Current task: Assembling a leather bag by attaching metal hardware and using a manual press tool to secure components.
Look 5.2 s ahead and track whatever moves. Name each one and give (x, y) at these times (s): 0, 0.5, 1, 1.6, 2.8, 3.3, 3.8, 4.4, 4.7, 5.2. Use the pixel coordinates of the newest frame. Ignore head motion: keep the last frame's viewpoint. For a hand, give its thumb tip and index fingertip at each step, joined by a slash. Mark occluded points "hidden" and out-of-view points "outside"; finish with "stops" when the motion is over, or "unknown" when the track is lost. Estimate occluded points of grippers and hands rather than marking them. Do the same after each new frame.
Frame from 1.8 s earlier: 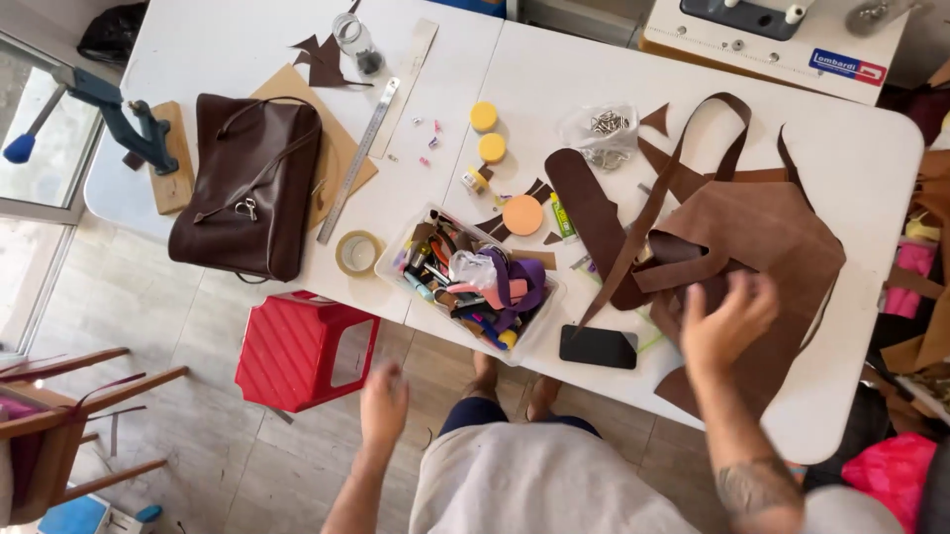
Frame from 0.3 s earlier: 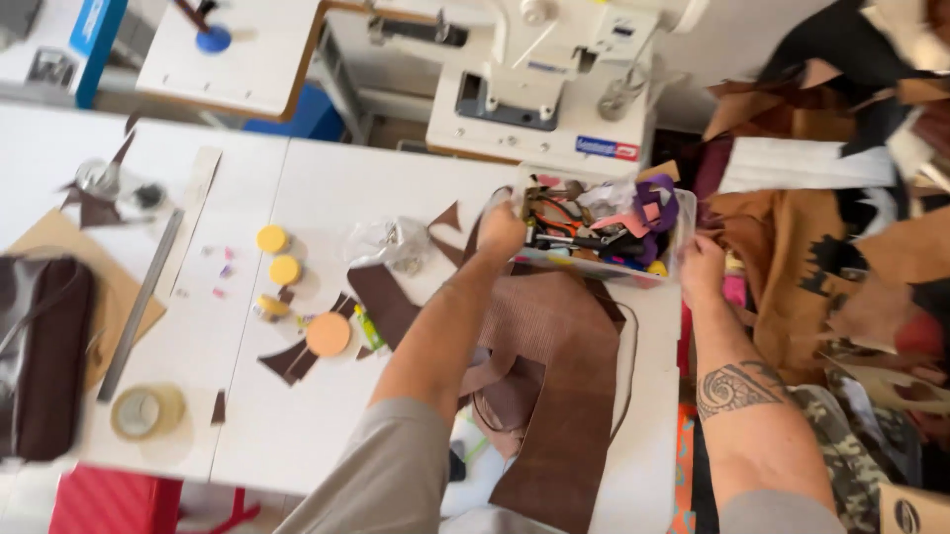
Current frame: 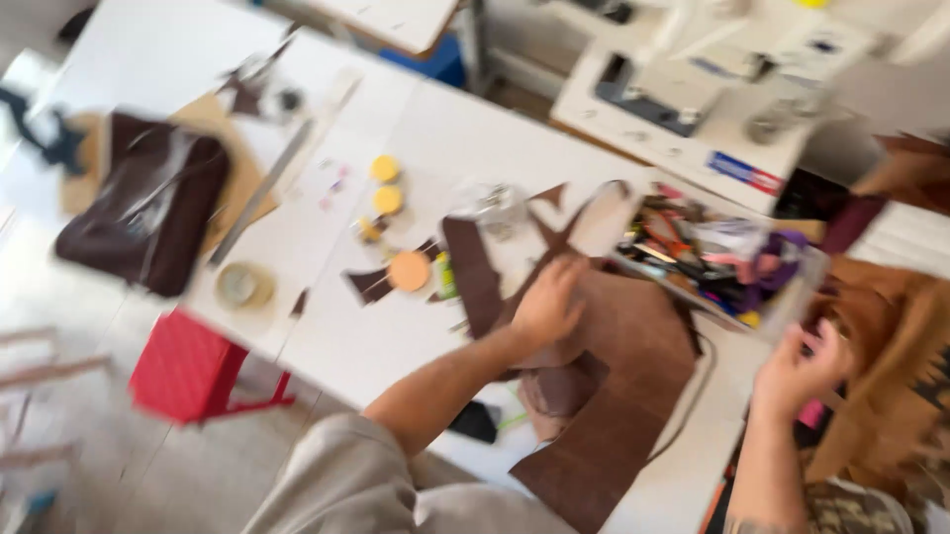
roll of tape: (243, 286) (243, 286) (243, 286) (373, 349) hidden hidden hidden hidden hidden hidden
left hand: (580, 303)/(585, 261) outside/(292, 524) outside outside outside unknown
right hand: (796, 330)/(821, 323) (369, 478)/(363, 469) (239, 350)/(243, 306) (328, 341)/(368, 341) (46, 369)/(56, 368) outside outside outside outside outside

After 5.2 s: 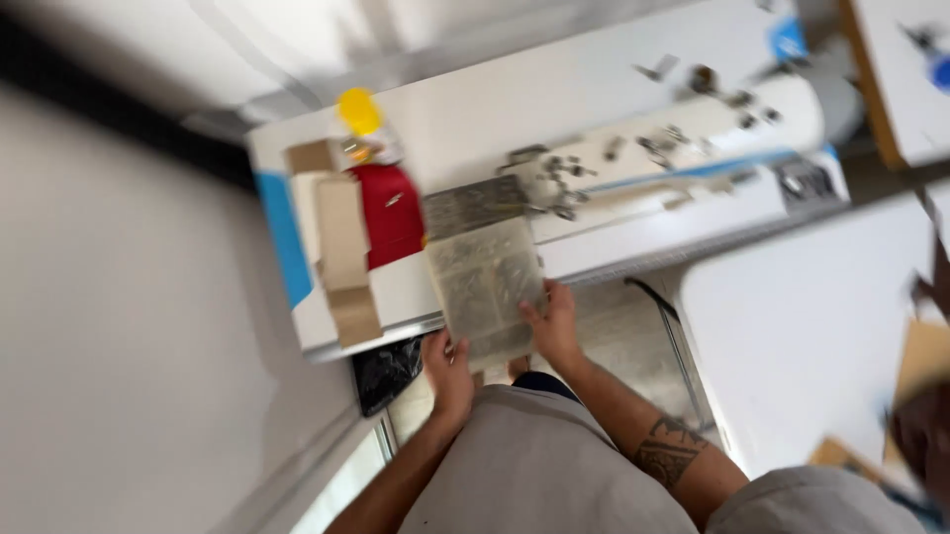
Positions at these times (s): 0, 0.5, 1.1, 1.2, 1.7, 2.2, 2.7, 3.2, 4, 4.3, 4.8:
translucent hardware organizer box with lid: (487, 285) (668, 392) (788, 361) (783, 358) (768, 353) (842, 362) (777, 356) stops
left hand: (466, 342)/(454, 329) (622, 380)/(624, 362) (776, 301)/(793, 290) (768, 315)/(765, 286) (744, 348)/(720, 315) outside/(927, 258) (835, 326)/(869, 319) (819, 367)/(826, 364) (707, 359)/(716, 353) (701, 353)/(709, 347) (700, 353)/(706, 347)
right hand: (522, 302)/(541, 284) (685, 437)/(701, 441) (755, 415)/(767, 406) (782, 426)/(785, 425) (788, 411)/(778, 421) (880, 455)/(873, 453) (745, 452)/(744, 452) (774, 473)/(774, 470) (790, 377)/(788, 373) (795, 377)/(794, 374) (794, 382)/(799, 379)

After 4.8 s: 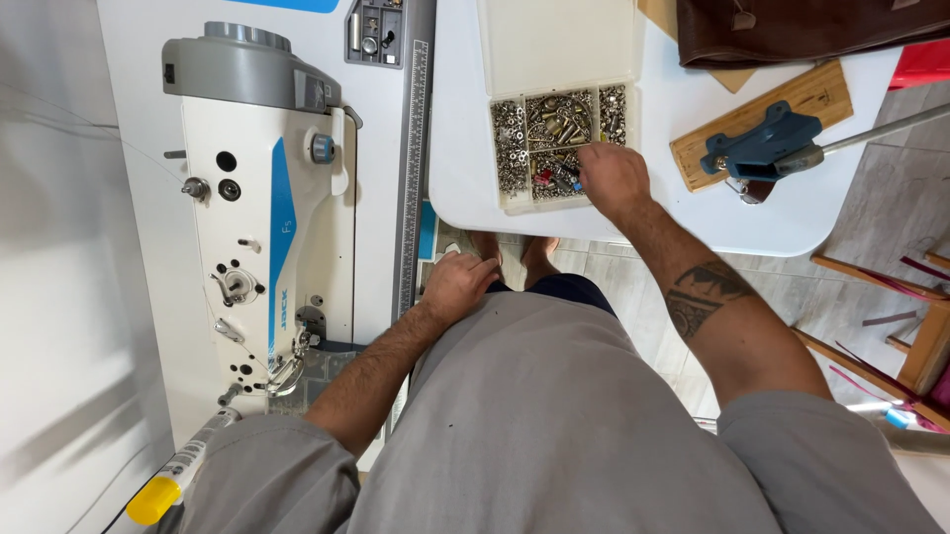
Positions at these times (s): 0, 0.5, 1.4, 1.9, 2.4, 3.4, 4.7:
small shiny round metal piece: hidden hidden hidden (655, 203) (651, 171) stops
left hand: (496, 277)/(496, 265) (547, 198)/(550, 183) (560, 127)/(572, 124) (567, 127)/(572, 117) (562, 123)/(573, 112) (551, 123)/(572, 111) (560, 126)/(580, 116)
right hand: (584, 173)/(584, 166) (638, 204)/(634, 196) (715, 163)/(732, 159) (654, 197)/(660, 197) (724, 171)/(728, 157) (746, 170)/(761, 164) (730, 175)/(749, 163)

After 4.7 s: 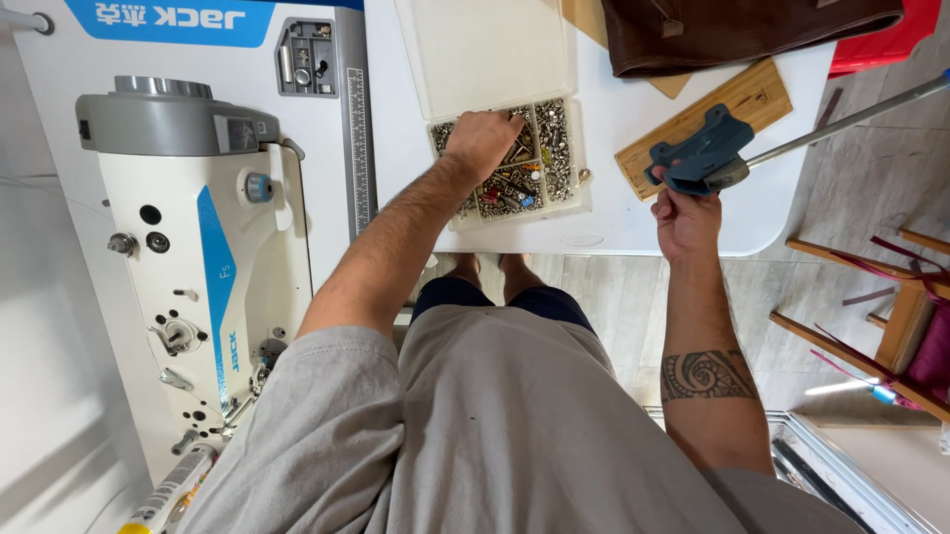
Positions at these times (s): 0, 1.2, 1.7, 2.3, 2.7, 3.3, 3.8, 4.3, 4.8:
small dark metal press die: hidden hidden hidden (475, 240) (476, 248) (488, 252) (506, 238) (605, 238) (669, 200)
left hand: (498, 142)/(516, 131) (496, 151)/(491, 141) (483, 240)/(474, 232) (479, 244)/(489, 235) (482, 254)/(489, 244) (494, 265)/(489, 245) (513, 246)/(518, 231) (611, 233)/(603, 237) (560, 271)/(558, 268)
right hand: (665, 183)/(680, 171) (680, 179)/(672, 165) (665, 179)/(657, 170) (556, 167)/(549, 153) (644, 211)/(634, 207) (657, 186)/(663, 187) (655, 193)/(660, 185) (611, 238)/(613, 229) (669, 202)/(672, 193)

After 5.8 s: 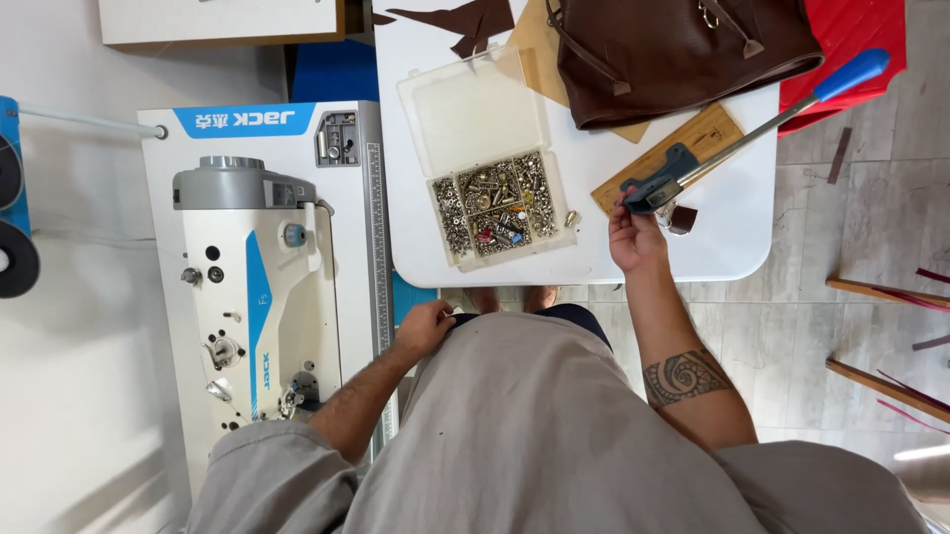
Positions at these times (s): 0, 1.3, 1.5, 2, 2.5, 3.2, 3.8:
left hand: (452, 323)/(451, 317) (418, 333)/(416, 328) (418, 334)/(416, 329) (417, 335)/(415, 331) (419, 336)/(418, 333) (421, 340)/(420, 335) (425, 342)/(424, 338)

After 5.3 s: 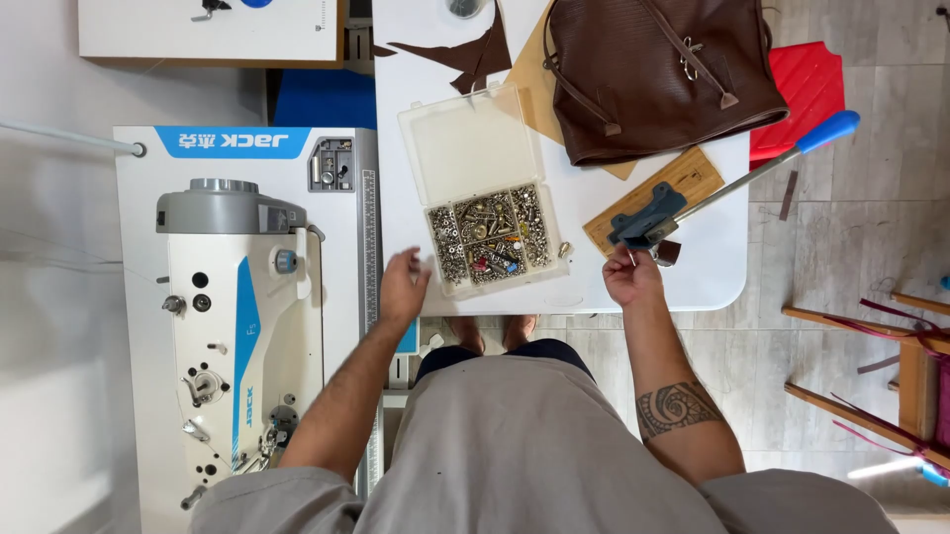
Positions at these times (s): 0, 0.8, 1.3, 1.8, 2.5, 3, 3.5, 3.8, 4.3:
translucent hardware organizer box with lid: (493, 237) (486, 225) (478, 222) stops
left hand: (429, 272)/(420, 252) (415, 170)/(415, 160) (467, 285)/(483, 263) (502, 287)/(514, 237) (469, 273)/(487, 233) (488, 278)/(513, 239) (461, 322)/(487, 288) (433, 343)/(449, 305) (415, 354)/(429, 312)
right hand: (629, 244)/(634, 243) (632, 243)/(630, 239) (629, 247)/(636, 240) (623, 250)/(637, 241) (621, 248)/(630, 240) (621, 247)/(631, 239) (655, 281)/(662, 275) (643, 264)/(667, 249) (663, 264)/(669, 254)

